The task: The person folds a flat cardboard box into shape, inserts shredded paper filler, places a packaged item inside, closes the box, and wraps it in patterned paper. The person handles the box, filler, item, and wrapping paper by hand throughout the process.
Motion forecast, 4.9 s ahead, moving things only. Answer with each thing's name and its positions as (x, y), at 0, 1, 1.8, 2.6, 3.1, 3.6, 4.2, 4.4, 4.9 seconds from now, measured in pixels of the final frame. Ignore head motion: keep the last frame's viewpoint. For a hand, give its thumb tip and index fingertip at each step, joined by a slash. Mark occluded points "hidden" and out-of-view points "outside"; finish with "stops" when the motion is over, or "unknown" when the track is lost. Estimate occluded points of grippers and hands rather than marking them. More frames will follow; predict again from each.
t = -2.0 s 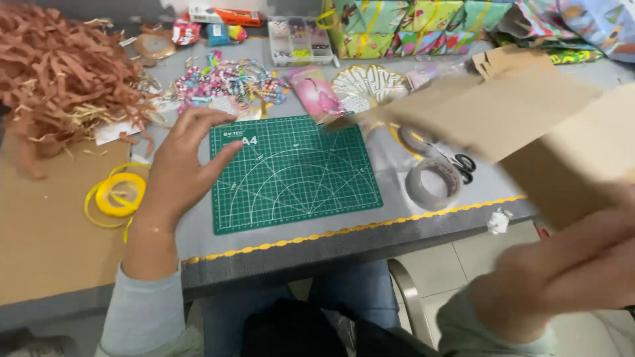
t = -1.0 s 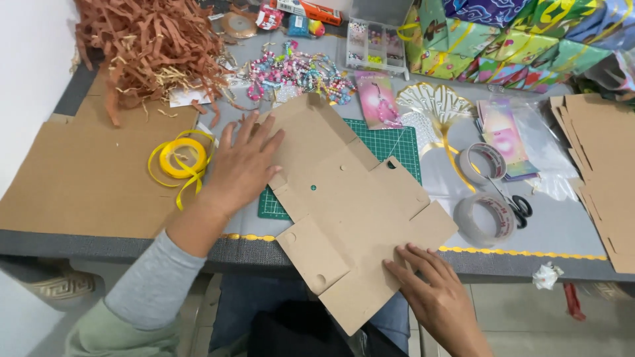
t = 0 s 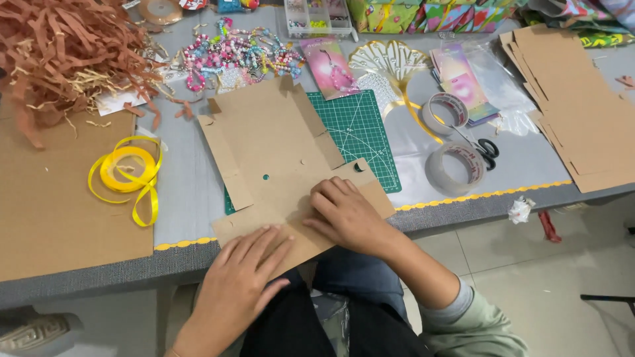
brown cardboard folding box: (288, 183) (301, 177) (305, 177) (299, 178) (298, 179) (305, 180) (320, 182) (316, 172) (300, 198)
left hand: (288, 278)/(291, 238) (241, 192)/(219, 158) (295, 184)/(282, 143) (297, 184)/(241, 116) (292, 183)/(254, 117) (293, 197)/(271, 150) (278, 180)/(280, 181) (271, 193)/(283, 197) (279, 242)/(279, 217)
right hand: (304, 222)/(318, 208) (361, 183)/(375, 143) (337, 129)/(325, 109) (332, 144)/(319, 136) (309, 138)/(309, 133) (309, 136)/(278, 138) (326, 145)/(301, 135) (351, 111)/(332, 80) (296, 195)/(292, 194)

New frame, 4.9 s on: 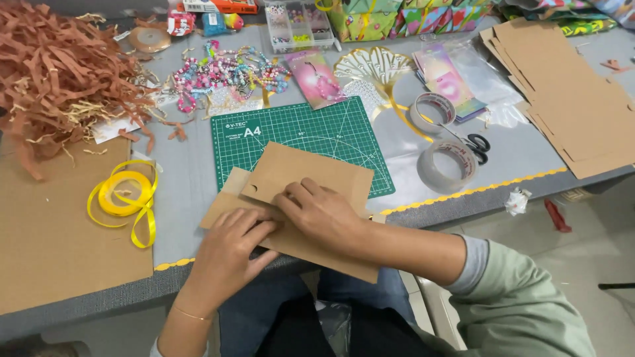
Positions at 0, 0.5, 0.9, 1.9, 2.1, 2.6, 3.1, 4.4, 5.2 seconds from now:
brown cardboard folding box: (296, 206) (298, 211) (300, 208) (270, 161) (277, 166) (277, 167) (275, 166) (286, 179) (279, 174)
left hand: (277, 252)/(276, 227) (282, 256)/(282, 229) (281, 254)/(279, 229) (265, 241)/(271, 231) (275, 259)/(288, 243) (257, 268)/(268, 251) (291, 259)/(289, 245) (317, 259)/(325, 233) (339, 237)/(341, 235)
right hand: (292, 205)/(287, 204) (294, 220)/(282, 174) (330, 218)/(316, 199) (364, 210)/(350, 210) (373, 226)/(355, 225) (340, 254)/(319, 244) (333, 256)/(317, 242) (382, 230)/(388, 226) (352, 222)/(349, 221)

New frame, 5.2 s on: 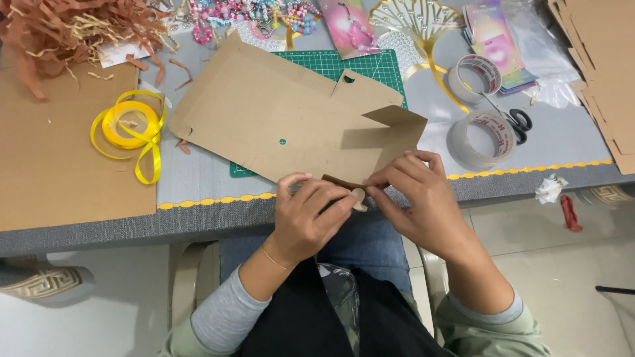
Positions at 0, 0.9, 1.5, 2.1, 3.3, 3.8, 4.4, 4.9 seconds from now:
brown cardboard folding box: (298, 124) (301, 121) (300, 119) (295, 126) (304, 143) (295, 133) (280, 128) (275, 131)
left hand: (355, 200)/(357, 198) (347, 192)/(360, 193) (342, 196)/(358, 196) (348, 203)/(355, 206) (285, 206)/(304, 220) (288, 208)/(283, 211) (268, 197)/(267, 197) (260, 203)/(257, 201)
right hand: (371, 186)/(368, 185) (372, 186)/(361, 182) (368, 191)/(357, 188) (363, 195)/(356, 200) (417, 188)/(407, 192) (311, 198)/(306, 180) (313, 205)/(307, 207) (281, 205)/(278, 213)

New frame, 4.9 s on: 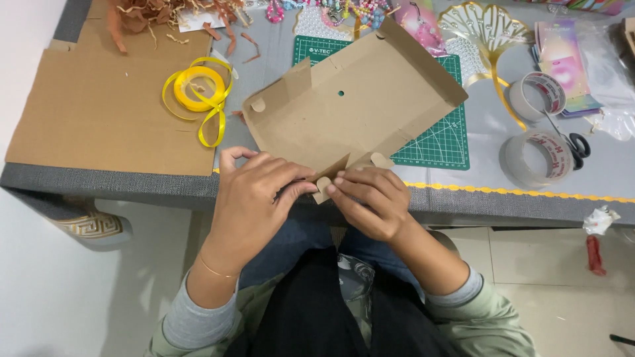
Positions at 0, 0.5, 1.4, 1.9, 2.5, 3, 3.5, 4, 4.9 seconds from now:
brown cardboard folding box: (342, 114) (343, 113) (343, 112) (343, 110) (346, 114) (345, 122) (353, 124) (339, 125) (332, 122)
left hand: (316, 182)/(313, 178) (316, 185)/(317, 178) (315, 186)/(319, 185) (318, 187)/(321, 187) (312, 190)/(311, 195) (283, 186)/(294, 183) (334, 179)/(343, 186) (342, 185)/(349, 195) (339, 186)/(344, 189)
right hand: (334, 187)/(328, 194) (332, 192)/(325, 194) (325, 186)/(322, 188) (328, 187)/(323, 190) (335, 180)/(334, 185) (384, 169)/(374, 151) (384, 162)/(377, 155) (358, 173)/(353, 177) (347, 169)/(348, 175)

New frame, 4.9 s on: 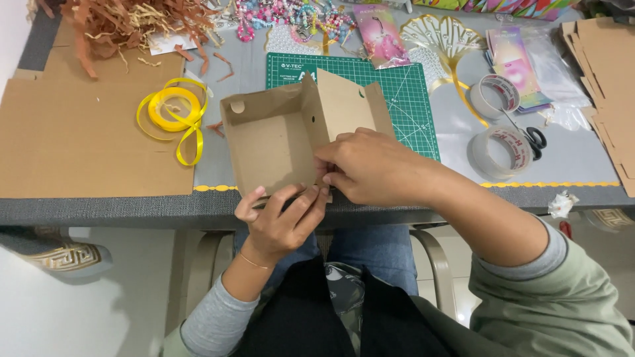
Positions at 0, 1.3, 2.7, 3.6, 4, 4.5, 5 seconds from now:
brown cardboard folding box: (308, 131) (307, 131) (369, 131) (358, 132) (361, 133) (354, 140) (359, 143)
left hand: (319, 192)/(325, 195) (318, 187)/(324, 192) (260, 181)/(287, 164) (339, 158)/(333, 156) (336, 163)/(325, 168) (363, 187)/(360, 186) (360, 188)/(360, 188)
right hand: (326, 175)/(327, 181) (324, 176)/(320, 181) (453, 111)/(417, 98) (416, 190)/(392, 185) (413, 189)/(396, 185) (375, 199)/(373, 203) (371, 213)/(365, 217)

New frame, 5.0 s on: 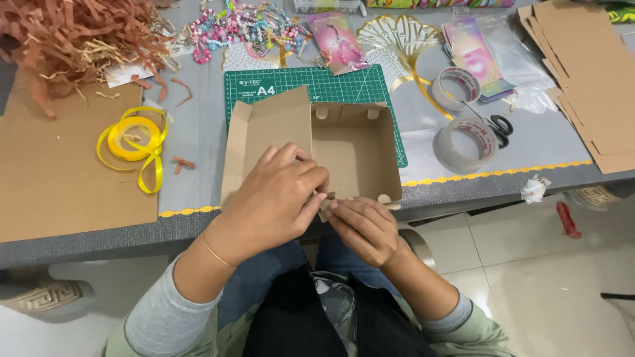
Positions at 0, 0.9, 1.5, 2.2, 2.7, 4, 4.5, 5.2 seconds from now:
brown cardboard folding box: (314, 151) (318, 146) (322, 148) (320, 162) (322, 163) (324, 152) (322, 152) (331, 164)
left hand: (321, 195)/(321, 195) (327, 196)/(330, 197) (327, 216)/(329, 201) (247, 242)/(264, 220) (292, 240)/(300, 245) (326, 230)/(325, 224) (321, 227)/(330, 228) (336, 263)/(333, 218)
right hand: (330, 219)/(329, 223) (331, 197)/(334, 212) (337, 199)/(337, 210) (366, 193)/(351, 199) (360, 226)/(354, 207) (335, 238)/(341, 237) (335, 238)/(339, 237) (362, 248)/(351, 245)

